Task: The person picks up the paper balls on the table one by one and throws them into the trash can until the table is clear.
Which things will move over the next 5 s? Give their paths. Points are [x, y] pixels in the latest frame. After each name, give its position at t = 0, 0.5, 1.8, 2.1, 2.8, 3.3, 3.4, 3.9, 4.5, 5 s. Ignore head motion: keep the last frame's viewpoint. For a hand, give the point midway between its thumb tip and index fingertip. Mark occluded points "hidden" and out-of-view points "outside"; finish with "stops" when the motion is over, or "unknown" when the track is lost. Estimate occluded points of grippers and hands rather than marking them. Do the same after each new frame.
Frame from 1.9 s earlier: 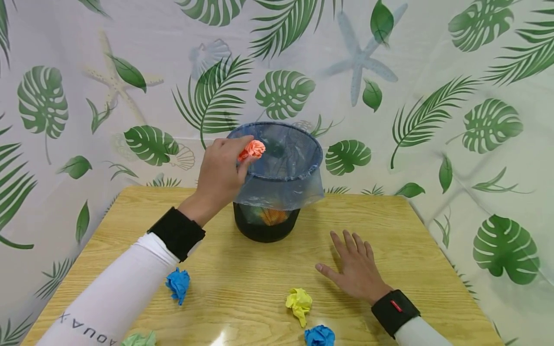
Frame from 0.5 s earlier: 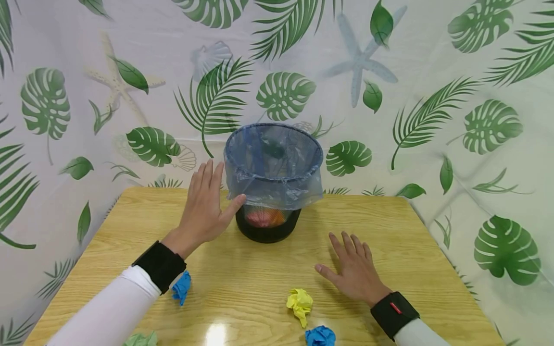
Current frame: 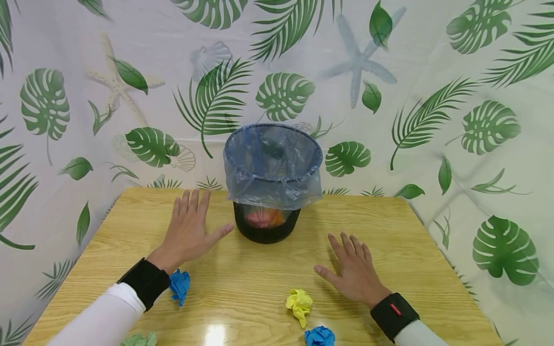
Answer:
yellow crumpled paper ball: [299, 305] [299, 305] [298, 303] [302, 297] [314, 228] [323, 178] [322, 169] [301, 149] hidden hidden
left hand: [233, 205] [225, 223] unknown

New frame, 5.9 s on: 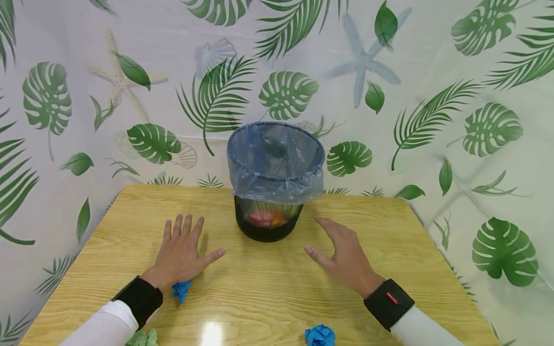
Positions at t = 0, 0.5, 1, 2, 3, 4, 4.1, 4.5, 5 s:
blue crumpled paper ball: [319, 335] [319, 335] [319, 335] [321, 336] [319, 225] [297, 147] [296, 148] [294, 173] [293, 203]
right hand: [317, 228] [313, 275] [315, 314] [316, 329] [322, 219] [301, 147] [299, 149] [297, 149] [307, 158]

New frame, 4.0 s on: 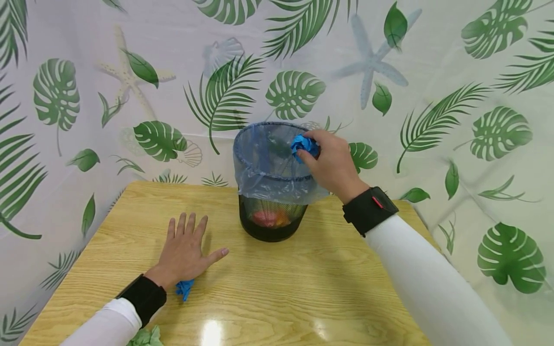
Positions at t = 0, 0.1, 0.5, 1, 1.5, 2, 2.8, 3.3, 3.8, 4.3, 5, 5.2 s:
blue crumpled paper ball: [303, 147] [302, 148] [300, 172] [298, 203] stops
blue crumpled paper ball: [184, 288] [184, 288] [184, 288] [184, 288] [184, 288] [184, 288] [184, 288] [189, 277] [190, 278] [194, 256] [218, 183] [226, 166]
right hand: [307, 147] [305, 149] [303, 149] [314, 159] [326, 196] [326, 233] [329, 242] [328, 243] unknown

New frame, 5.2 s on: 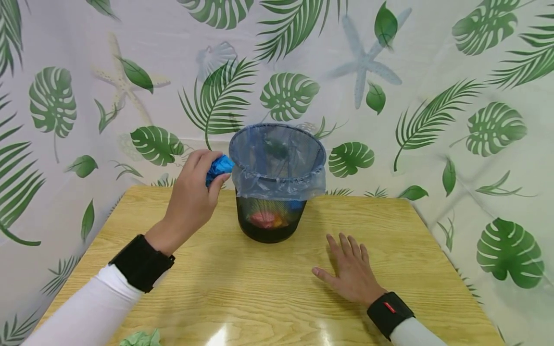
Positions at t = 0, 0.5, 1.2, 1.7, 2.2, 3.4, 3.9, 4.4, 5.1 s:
blue crumpled paper ball: [220, 168] [255, 146] [270, 172] [269, 202] hidden hidden hidden hidden hidden
light green crumpled paper ball: [141, 339] [141, 339] [141, 339] [141, 339] [141, 339] [141, 339] [141, 339] [159, 313] [179, 285]
left hand: [239, 167] [268, 146] [286, 155] [275, 160] [251, 185] [204, 284] [180, 327] unknown

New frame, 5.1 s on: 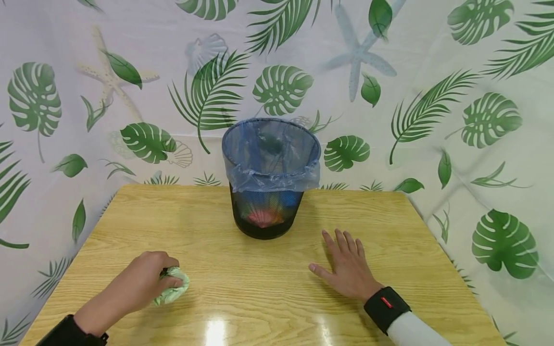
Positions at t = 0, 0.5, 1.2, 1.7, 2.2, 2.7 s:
light green crumpled paper ball: [171, 285] [196, 232] [227, 173] [250, 142] [264, 149] [263, 200]
left hand: [200, 272] [218, 220] [243, 166] [261, 137] [275, 145] [272, 150]

